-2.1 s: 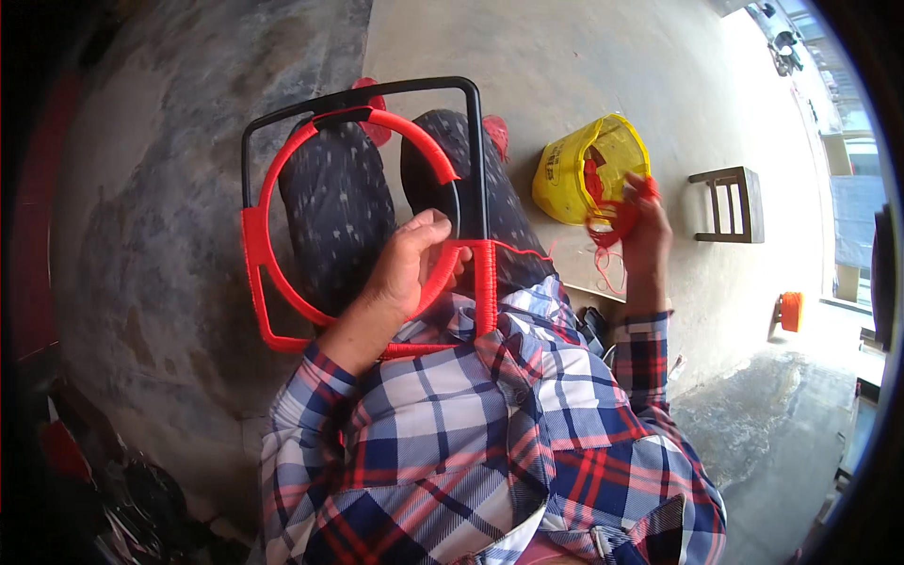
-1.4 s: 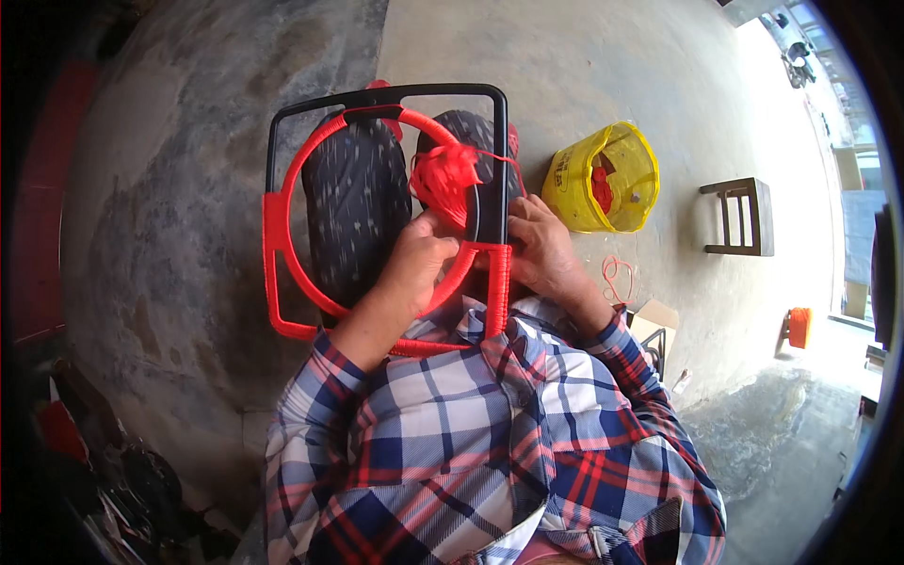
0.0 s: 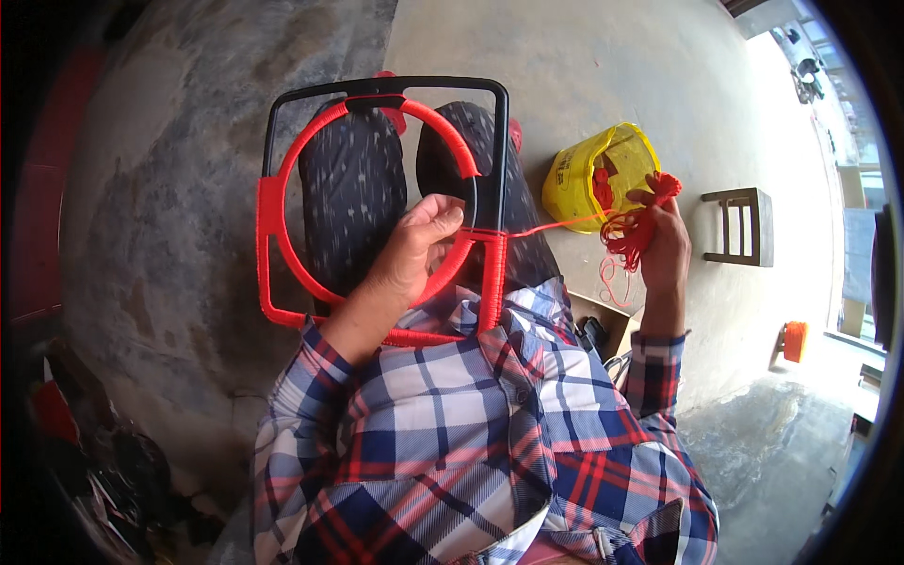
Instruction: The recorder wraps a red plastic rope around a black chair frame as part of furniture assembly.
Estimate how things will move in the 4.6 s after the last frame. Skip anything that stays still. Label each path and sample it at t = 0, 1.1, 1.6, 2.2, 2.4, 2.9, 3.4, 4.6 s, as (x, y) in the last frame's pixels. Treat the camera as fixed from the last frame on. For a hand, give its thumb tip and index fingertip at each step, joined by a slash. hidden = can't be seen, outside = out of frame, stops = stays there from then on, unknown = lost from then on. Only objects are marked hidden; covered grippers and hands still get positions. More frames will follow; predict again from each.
bundle of red plastic rope: (638, 222) (588, 221) (554, 237) (568, 262) (619, 257) (562, 190) (446, 173) (676, 255)
left hand: (457, 211)/(465, 210) (422, 189)/(436, 192) (448, 223)/(469, 210) (450, 233)/(460, 225) (439, 226)/(455, 209) (432, 199)/(447, 187) (444, 230)/(452, 202) (453, 216)/(465, 200)
right hand: (651, 210)/(638, 188) (634, 178)/(612, 177) (545, 222)/(539, 230) (538, 264)/(548, 279) (637, 222)/(627, 227) (559, 195)/(554, 158) (514, 216)/(519, 198) (688, 231)/(679, 206)

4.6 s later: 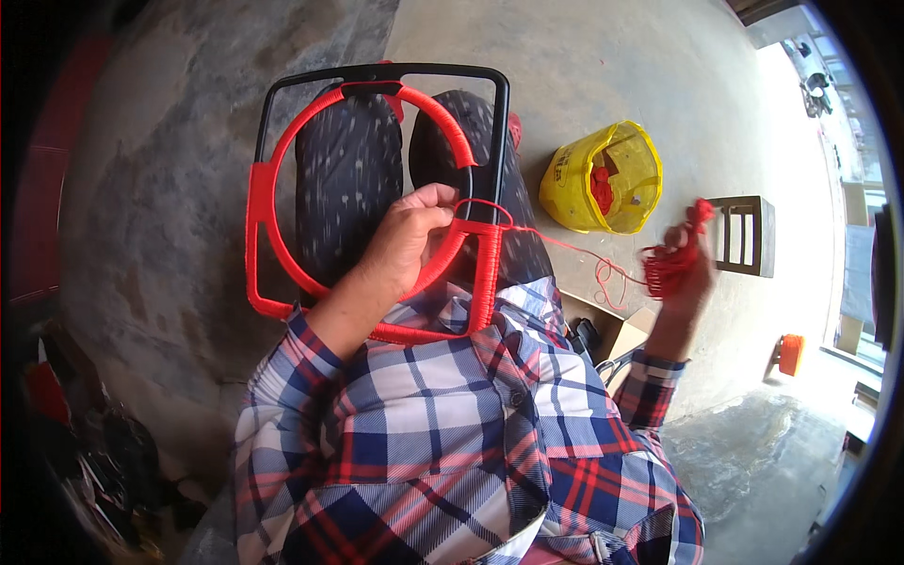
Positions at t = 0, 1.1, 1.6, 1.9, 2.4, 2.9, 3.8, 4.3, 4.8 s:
bundle of red plastic rope: (675, 258) (610, 269) (439, 198) (496, 186) (700, 240) (582, 233) (513, 226) stops
left hand: (450, 211)/(463, 195) (431, 177)/(457, 192) (410, 181)/(421, 190) (421, 182)/(431, 184) (436, 180)/(455, 169) (453, 208)/(464, 207) (444, 225)/(466, 227) (453, 230)/(474, 229) (455, 225)/(458, 235)
right hand: (689, 234)/(680, 209) (623, 275)/(612, 248) (504, 208)/(529, 136) (514, 193)/(509, 171) (726, 215)/(716, 213) (555, 227)/(562, 241) (497, 225)/(492, 235) stops

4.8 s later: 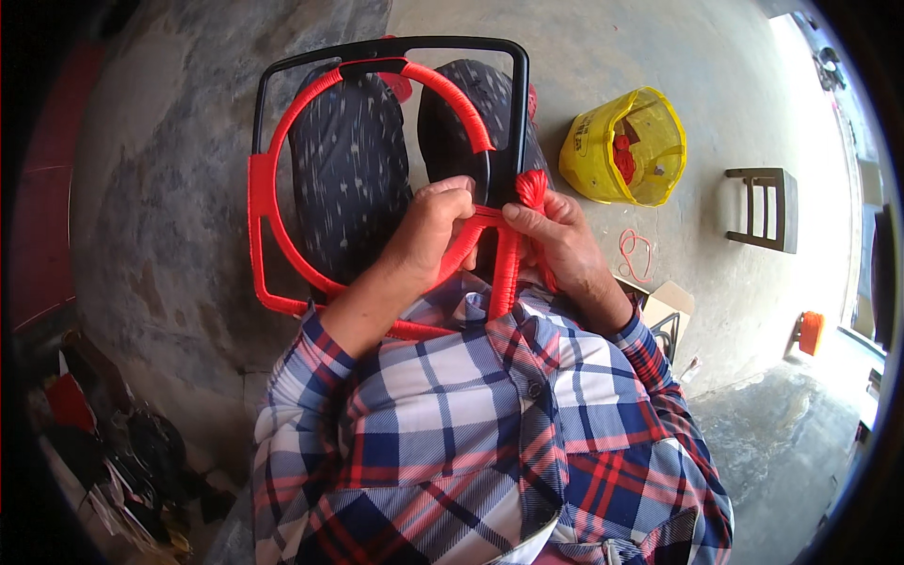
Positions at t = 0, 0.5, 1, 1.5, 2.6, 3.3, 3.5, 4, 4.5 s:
bundle of red plastic rope: (534, 205) (531, 203) (548, 207) (565, 216) (444, 147) (566, 193) (695, 275) (589, 217) (746, 258)
left hand: (468, 202)/(470, 213) (467, 202)/(464, 210) (481, 190)/(478, 201) (457, 184)/(449, 186) (452, 196)/(467, 166) (457, 195)/(469, 173) (457, 189)/(469, 166) (467, 207)/(459, 197) (438, 169)/(450, 173)
right hand: (512, 203)/(505, 212) (505, 203)/(501, 211) (523, 204)/(525, 219) (544, 202)/(547, 214) (493, 216)/(500, 187) (625, 225)/(625, 211) (763, 235)/(748, 228) (568, 201)/(573, 181) (785, 246)/(779, 250)

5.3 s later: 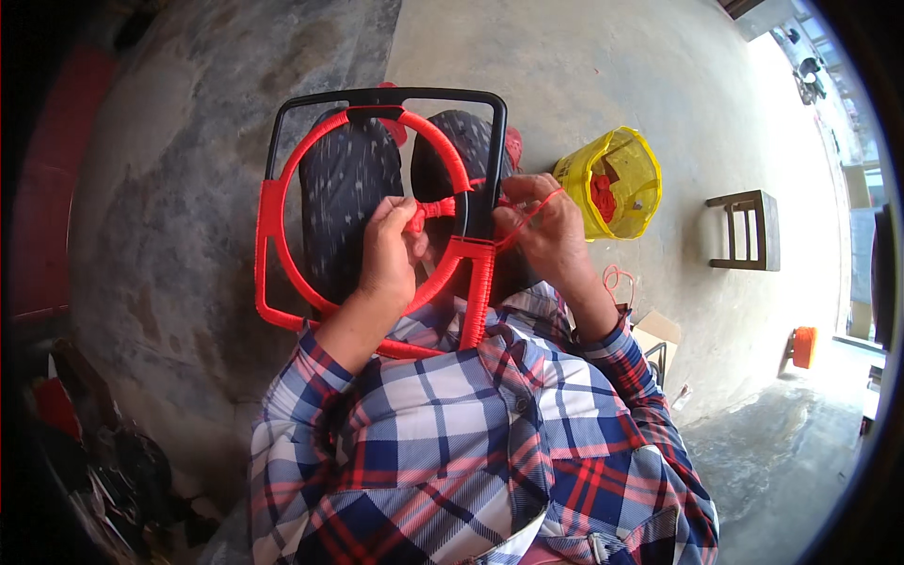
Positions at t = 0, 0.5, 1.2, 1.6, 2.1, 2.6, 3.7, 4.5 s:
bundle of red plastic rope: (438, 210) (488, 205) (599, 235) (635, 267) (589, 279) (471, 194) (562, 244) (528, 223)
left hand: (414, 204)/(418, 209) (431, 211)/(439, 224) (430, 204)/(462, 202) (443, 226)/(457, 223) (440, 238)/(448, 229) (439, 223)/(443, 195) (454, 225)/(462, 219) (434, 203)/(457, 212)
right hand: (494, 224)/(508, 181) (507, 225)/(506, 202) (593, 218)/(590, 214) (626, 243)/(625, 253) (581, 261)/(579, 261) (484, 202)/(494, 174) (562, 228)/(554, 217) (531, 245)/(529, 224)

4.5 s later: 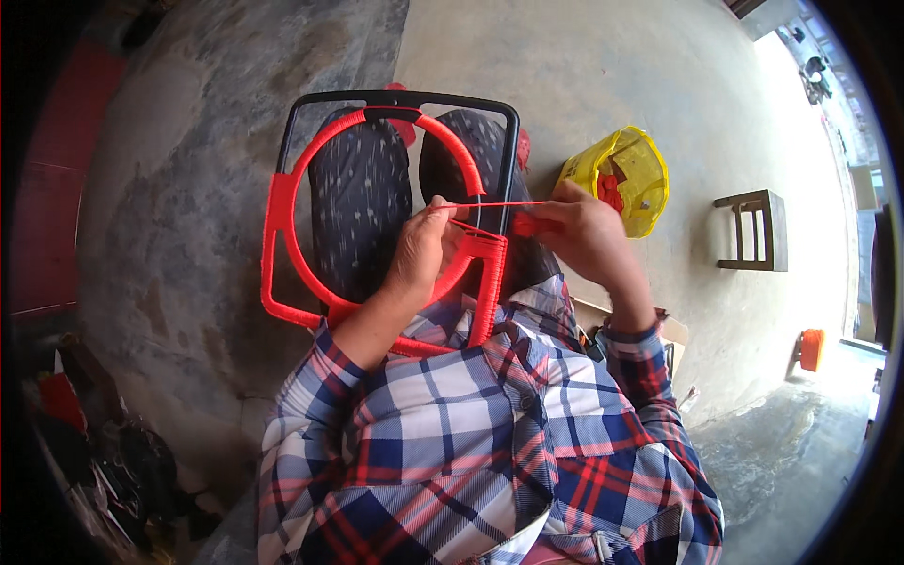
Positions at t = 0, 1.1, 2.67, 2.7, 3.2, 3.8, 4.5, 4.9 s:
bundle of red plastic rope: (534, 223) (670, 236) (457, 203) (447, 207) (443, 192) (669, 250) (565, 253) (520, 222)
left hand: (441, 203)/(464, 212) (448, 204)/(466, 197) (436, 199)/(445, 187) (441, 205)/(445, 186) (459, 231)/(468, 208) (455, 215)/(467, 197) (488, 224)/(470, 213) (437, 202)/(457, 214)
right hand: (537, 245)/(535, 225) (671, 200)/(666, 201) (515, 206)/(505, 170) (494, 214)/(481, 176) (496, 237)/(502, 215) (676, 215)/(673, 207) (567, 281)/(543, 256) (532, 227)/(521, 204)

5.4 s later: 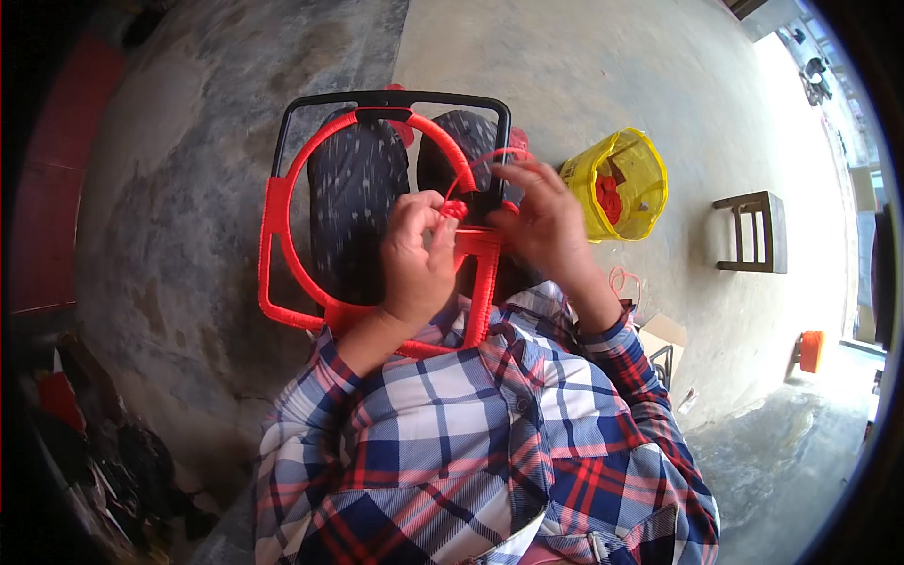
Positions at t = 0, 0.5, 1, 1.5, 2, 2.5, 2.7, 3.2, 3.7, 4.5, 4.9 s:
bundle of red plastic rope: (456, 212) (666, 227) (563, 238) (586, 292) (513, 196) (441, 172) (486, 206) (636, 250) (593, 247) (526, 274) (483, 204)
left hand: (452, 219)/(445, 225) (444, 206)/(447, 211) (448, 221)/(470, 212) (449, 239)/(452, 235) (430, 200)/(446, 193) (452, 233)/(461, 206) (456, 234)/(467, 213) (459, 231)/(466, 218) (463, 230)/(459, 222) (448, 218)/(459, 217) (426, 205)/(438, 213)
right hand: (498, 219)/(498, 181) (696, 198)/(680, 184) (545, 231)/(551, 242) (567, 289)/(576, 301) (524, 218)/(520, 195) (490, 249)/(495, 223) (534, 239)/(536, 227) (634, 220)/(629, 193) (606, 229)/(598, 209) (499, 248)/(498, 196) (483, 222)/(482, 195)

